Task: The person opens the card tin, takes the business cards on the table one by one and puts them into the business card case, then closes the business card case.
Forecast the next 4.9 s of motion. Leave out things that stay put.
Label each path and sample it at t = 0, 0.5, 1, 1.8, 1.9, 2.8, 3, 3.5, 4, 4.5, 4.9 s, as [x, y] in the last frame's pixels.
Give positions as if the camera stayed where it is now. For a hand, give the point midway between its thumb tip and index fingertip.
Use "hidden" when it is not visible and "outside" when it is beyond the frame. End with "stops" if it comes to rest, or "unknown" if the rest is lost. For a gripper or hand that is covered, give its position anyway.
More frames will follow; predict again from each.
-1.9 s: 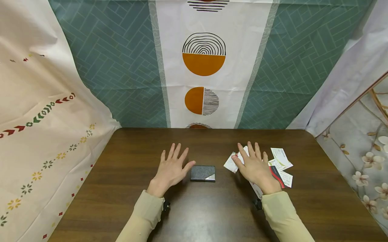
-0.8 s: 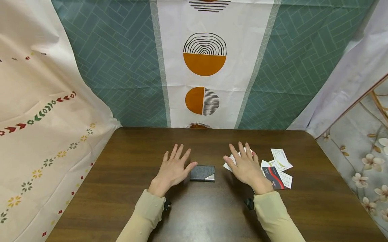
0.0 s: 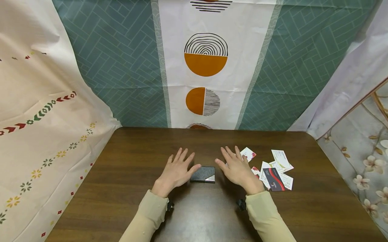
right hand: [217, 154] [211, 162] [208, 169] [210, 174] stops

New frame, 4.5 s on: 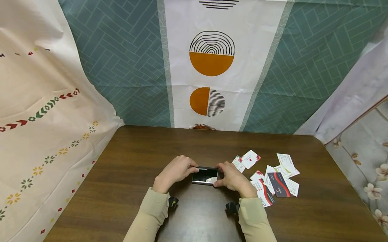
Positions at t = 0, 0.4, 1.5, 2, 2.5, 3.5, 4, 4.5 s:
left hand: [197, 170] [197, 164] [195, 159] [198, 162] [198, 167] [198, 169] unknown
right hand: [212, 177] [213, 177] [213, 178] [213, 178] [213, 176] [216, 173] [230, 165] [244, 159]

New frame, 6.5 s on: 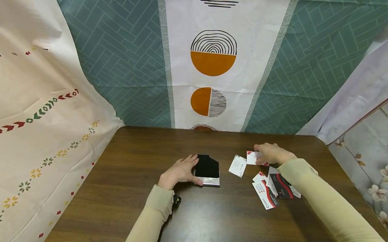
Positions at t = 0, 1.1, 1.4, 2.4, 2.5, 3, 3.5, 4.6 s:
white business card with red flowers: [256, 158] [232, 149] [224, 151] [210, 161] [209, 163] [208, 164] [207, 166] [206, 175]
right hand: [254, 159] [232, 146] [225, 148] [209, 159] [209, 160] [206, 161] [206, 162] [205, 173]

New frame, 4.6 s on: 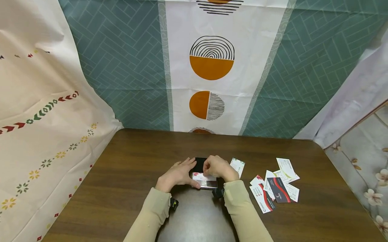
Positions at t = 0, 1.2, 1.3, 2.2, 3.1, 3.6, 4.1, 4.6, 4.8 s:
right hand: [203, 175] [203, 172] [204, 170] [247, 161] [284, 163] [287, 165] [289, 171] [292, 167] [289, 164]

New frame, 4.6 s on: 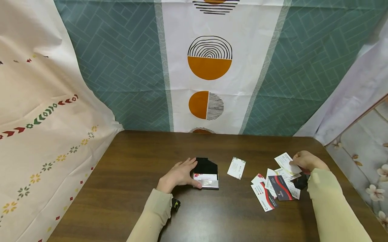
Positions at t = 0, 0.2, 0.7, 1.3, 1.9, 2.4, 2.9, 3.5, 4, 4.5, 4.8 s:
white business card with yellow stripe: [287, 164] [286, 161] [273, 154] [250, 149] [230, 153] [217, 161] [207, 166] [206, 172] [206, 175] stops
right hand: [292, 165] [289, 162] [274, 154] [252, 146] [232, 150] [218, 156] [207, 162] [204, 165] [204, 170] [204, 174] [204, 175]

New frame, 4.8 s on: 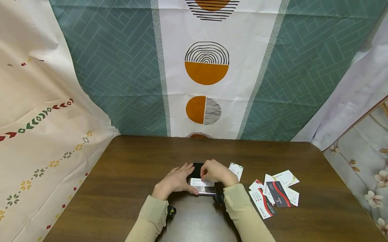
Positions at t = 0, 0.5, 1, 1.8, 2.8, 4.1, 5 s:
white business card with green leaves: [235, 171] [235, 171] [235, 171] [232, 172] [233, 171] [222, 165] [205, 169]
right hand: [201, 181] [203, 177] [229, 168] [232, 172] [235, 175] [224, 161] [205, 166]

